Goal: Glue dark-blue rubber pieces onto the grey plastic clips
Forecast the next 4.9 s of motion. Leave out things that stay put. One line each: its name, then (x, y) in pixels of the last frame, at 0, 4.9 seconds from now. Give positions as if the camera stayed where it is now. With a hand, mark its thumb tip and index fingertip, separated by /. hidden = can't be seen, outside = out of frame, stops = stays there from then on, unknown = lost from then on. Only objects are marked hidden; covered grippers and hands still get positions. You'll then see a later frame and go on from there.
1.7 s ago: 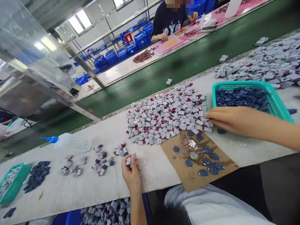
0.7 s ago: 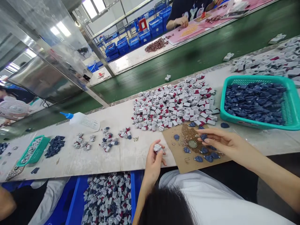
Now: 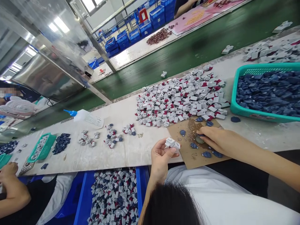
left hand: (177, 147)/(171, 139) (184, 138)/(178, 136)
right hand: (200, 136)/(201, 139) (208, 139)/(200, 145)

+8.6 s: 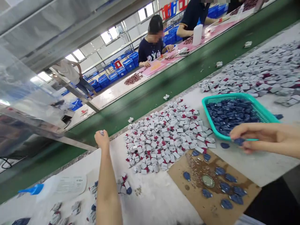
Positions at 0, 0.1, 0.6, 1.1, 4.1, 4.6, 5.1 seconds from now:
grey plastic clip: (102, 133) (100, 138) (156, 198) (190, 200) hidden hidden hidden
dark-blue rubber piece: hidden (229, 151) (209, 174) (209, 180) hidden hidden hidden
left hand: (107, 129)/(104, 129) (105, 134)/(104, 135) (160, 200)/(155, 190) (200, 208)/(189, 196) unknown

